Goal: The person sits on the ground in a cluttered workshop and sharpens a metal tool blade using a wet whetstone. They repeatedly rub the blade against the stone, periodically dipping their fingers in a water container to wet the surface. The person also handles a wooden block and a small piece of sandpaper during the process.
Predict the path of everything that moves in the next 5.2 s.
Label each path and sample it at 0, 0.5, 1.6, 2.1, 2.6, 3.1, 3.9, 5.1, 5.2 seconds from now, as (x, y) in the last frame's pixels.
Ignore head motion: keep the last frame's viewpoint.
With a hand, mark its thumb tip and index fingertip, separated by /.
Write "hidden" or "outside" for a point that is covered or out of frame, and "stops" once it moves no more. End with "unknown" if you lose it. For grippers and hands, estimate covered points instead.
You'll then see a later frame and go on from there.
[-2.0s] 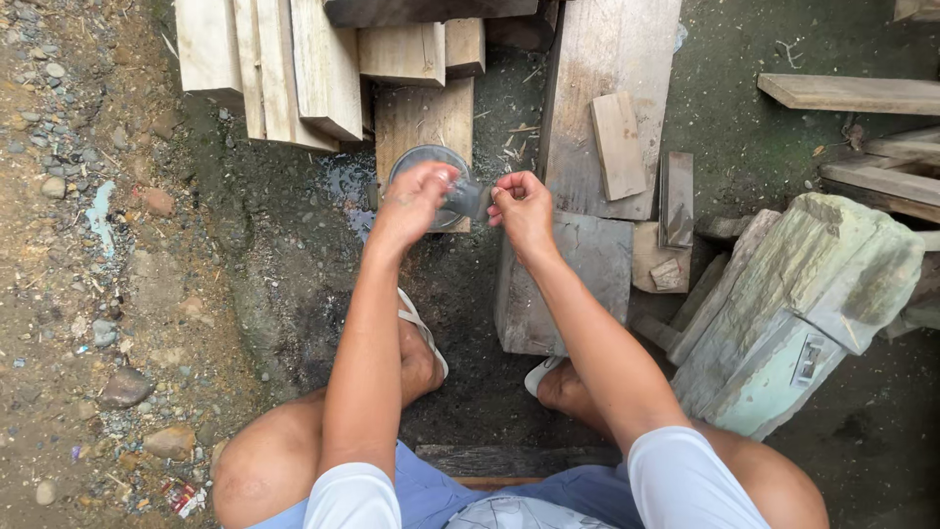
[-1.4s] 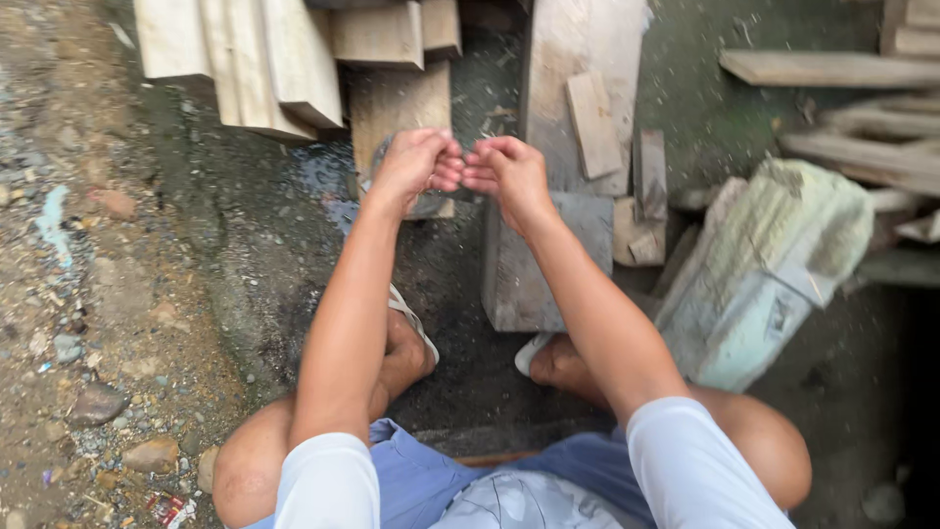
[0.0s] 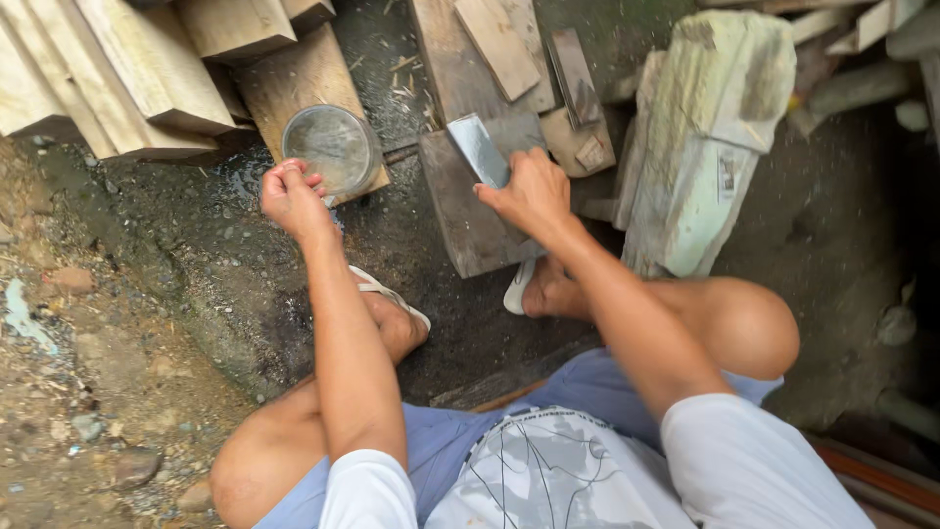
gray rectangular whetstone: (479, 151) (500, 191) (489, 186) stops
flat wooden holder block: (498, 46) (498, 46) (498, 46) (498, 46) (498, 46) (538, 14) (462, 116) (174, 150) (170, 150)
thin metal planer blade: (317, 206) (314, 223) (327, 182) stops
left hand: (305, 178)/(315, 177) (341, 187)/(348, 186) (488, 166)/(499, 183) (435, 218)/(430, 198) (427, 217)/(408, 181) (419, 226)/(401, 195) (455, 174)/(426, 166) (187, 177)/(177, 163) (182, 177)/(173, 164)
right hand: (466, 197)/(501, 180) (486, 224)/(523, 212) (494, 156)/(480, 160) (541, 124)/(539, 105) (564, 81)/(569, 76) (531, 76)/(568, 50) (455, 172)/(488, 107) (718, 187)/(729, 137) (721, 186)/(735, 138)

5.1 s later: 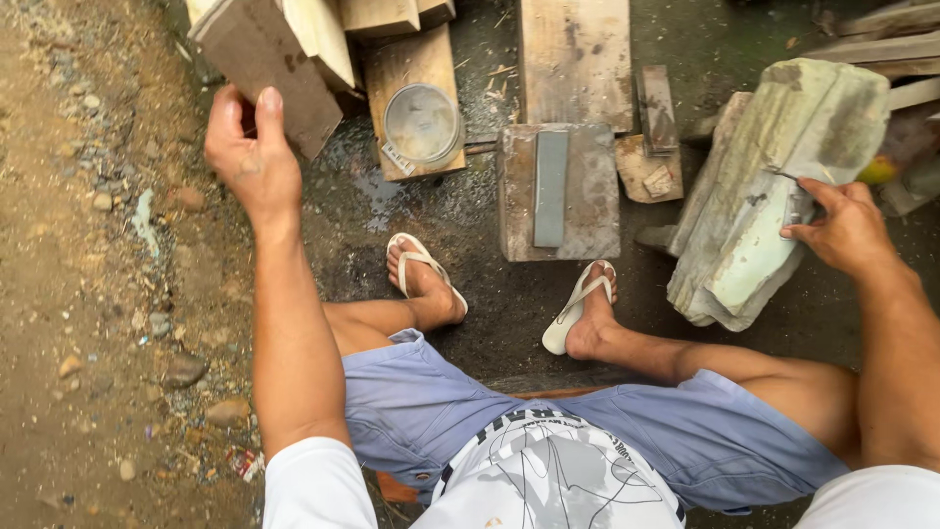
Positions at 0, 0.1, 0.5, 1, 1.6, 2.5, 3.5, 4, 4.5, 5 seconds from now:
flat wooden holder block: (272, 71) (269, 70) (328, 73) (362, 80) (418, 125) (414, 142) (318, 179) (347, 210) (365, 287) (317, 472)
metal planer blade with clamp: (797, 210) (797, 210) (791, 204) (793, 193) (437, 103) (408, 148) (274, 172) (285, 311) (293, 411) (299, 486)
left hand: (277, 98)/(272, 85) (273, 97)/(268, 86) (314, 102)/(302, 81) (342, 117)/(328, 83) (402, 133)/(398, 102) (412, 140)/(412, 109) (352, 155)/(343, 118) (331, 183)/(306, 151) (368, 295)/(342, 273) (312, 455)/(283, 448)
right hand: (780, 225)/(799, 176) (784, 226)/(806, 179) (783, 224)/(822, 180) (798, 156)/(823, 137) (544, 99)/(557, 82) (487, 130)/(501, 118) (398, 137)/(399, 133) unknown

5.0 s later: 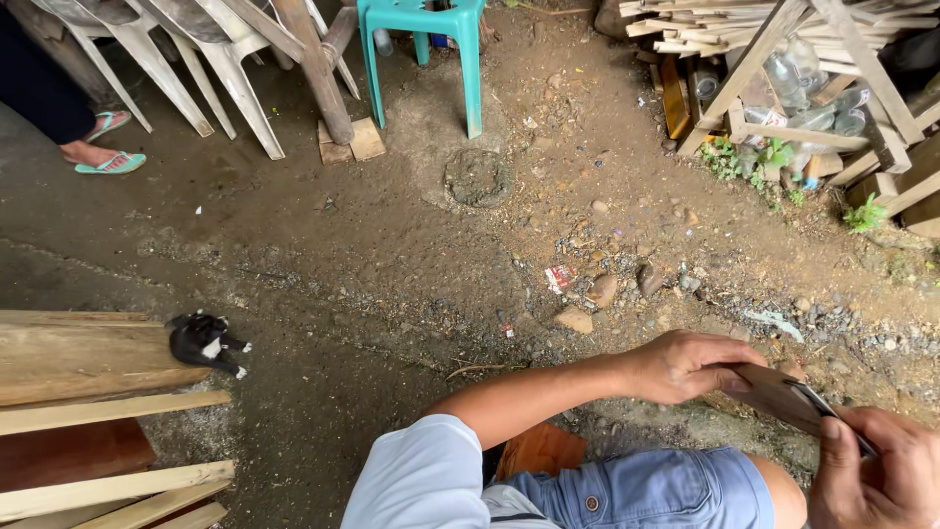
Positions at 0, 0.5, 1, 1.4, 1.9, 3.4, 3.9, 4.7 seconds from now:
flat wooden holder block: (778, 400) outside outside outside outside outside outside outside
metal planer blade with clamp: (817, 403) outside outside outside outside outside outside outside
left hand: (761, 383)/(788, 368) outside outside outside outside outside outside outside
right hand: (852, 431)/(863, 429) outside outside outside outside outside outside outside

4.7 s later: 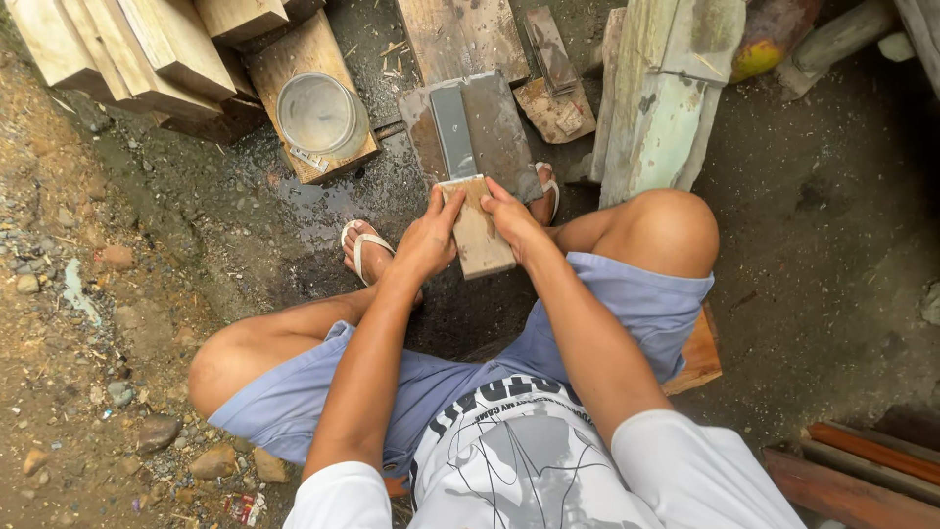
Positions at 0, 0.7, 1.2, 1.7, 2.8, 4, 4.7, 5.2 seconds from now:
flat wooden holder block: (476, 229) (468, 222) (469, 188) (466, 193) (459, 177) (456, 192) (454, 184) (456, 182)
metal planer blade with clamp: (460, 182) (451, 170) (453, 141) (450, 149) (444, 127) (442, 144) (441, 135) (439, 127)
left hand: (445, 225)/(457, 175) (445, 219)/(452, 172) (441, 215)/(450, 160) (437, 215)/(447, 158) (438, 204)/(443, 156) (439, 223)/(447, 171) (434, 198)/(438, 147) (431, 206)/(435, 152)
right hand: (483, 185)/(481, 167) (479, 186)/(475, 168) (478, 182)/(474, 164) (475, 173)/(474, 155) (468, 177)/(472, 152) (469, 194)/(468, 175) (463, 171)/(462, 154) (462, 168)/(458, 145)

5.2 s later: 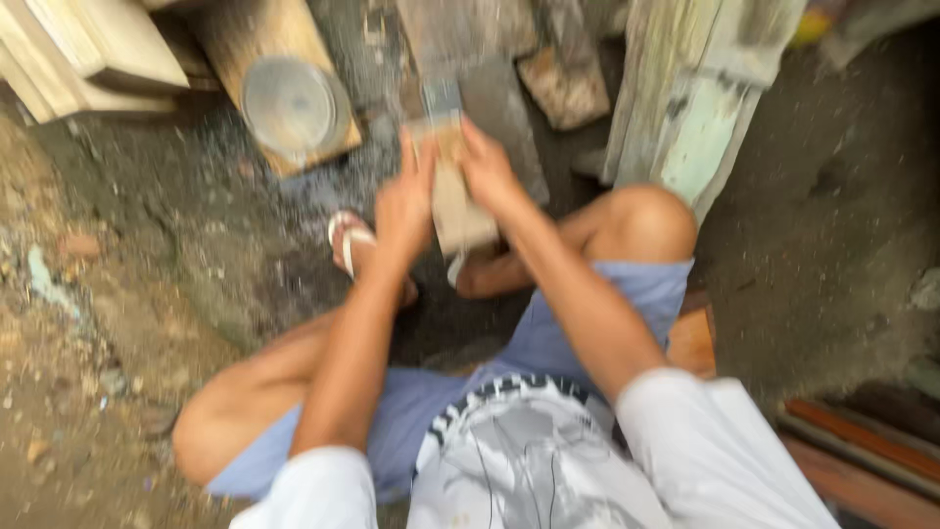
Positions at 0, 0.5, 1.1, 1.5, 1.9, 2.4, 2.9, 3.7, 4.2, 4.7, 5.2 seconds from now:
flat wooden holder block: (452, 188) (464, 253) (450, 192) (462, 184) (465, 168) (473, 206) (483, 276) (489, 255) (475, 168) (484, 225) (490, 256)
metal planer blade with clamp: (433, 123) (441, 188) (438, 134) (449, 126) (453, 109) (454, 135) (468, 215) (478, 194) (468, 106) (471, 156) (483, 190)
left hand: (424, 216)/(430, 159) (423, 230)/(428, 174) (428, 211)/(438, 159) (441, 205)/(447, 154) (446, 219)/(450, 163) (441, 221)/(449, 162) (450, 258)/(457, 199) (459, 232)/(471, 184) (459, 214)/(469, 164) (456, 229)/(469, 177) (458, 240)/(471, 180)
right hand: (459, 170)/(455, 140) (459, 196)/(460, 161) (462, 176)/(462, 145) (473, 178)/(471, 148) (473, 167)/(471, 140) (476, 171)/(477, 139) (485, 216)/(489, 184) (492, 193)/(493, 166) (487, 180)/(486, 152) (493, 193)/(496, 157) (494, 196)/(504, 163)

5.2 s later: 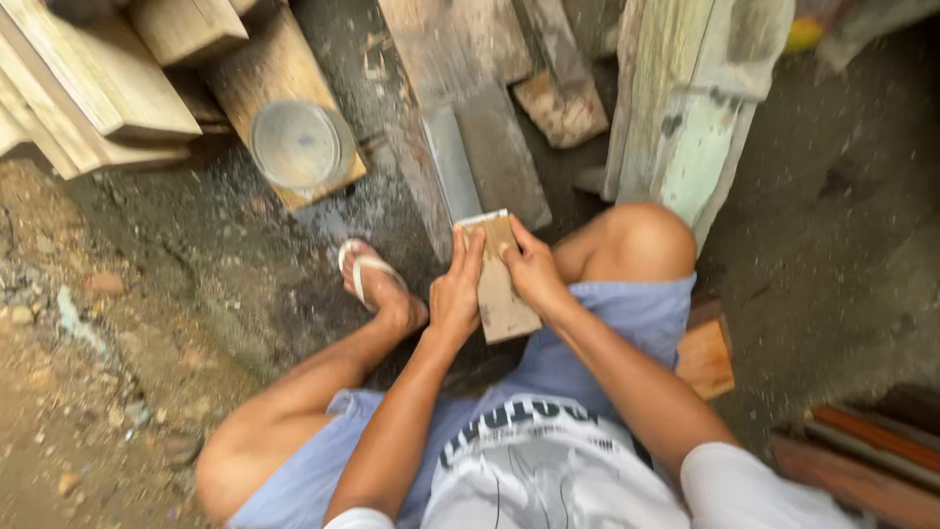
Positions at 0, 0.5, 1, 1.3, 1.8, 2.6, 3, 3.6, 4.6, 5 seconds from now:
flat wooden holder block: (496, 278) (485, 244) (471, 232) (473, 235) (474, 251) (469, 288) (481, 289) (463, 214) (495, 293) (497, 301)
metal planer blade with clamp: (482, 217) (472, 189) (455, 176) (459, 183) (455, 192) (444, 231) (455, 233) (443, 162) (470, 234) (474, 242)
left hand: (464, 267)/(468, 210) (462, 260)/(472, 216) (455, 260)/(461, 214) (453, 262)/(458, 213) (447, 264)/(449, 211) (436, 287)/(440, 236) (440, 281)/(444, 229) (452, 253)/(449, 205) (452, 275)/(453, 226) (456, 275)/(458, 227)
right hand: (493, 222)/(500, 191) (487, 224)/(486, 200) (481, 222)/(481, 197) (481, 230)/(477, 204) (476, 233)/(475, 202) (465, 240)/(465, 208) (474, 245)/(474, 215) (473, 218)/(466, 192) (485, 241)/(486, 208) (486, 238)/(486, 206)

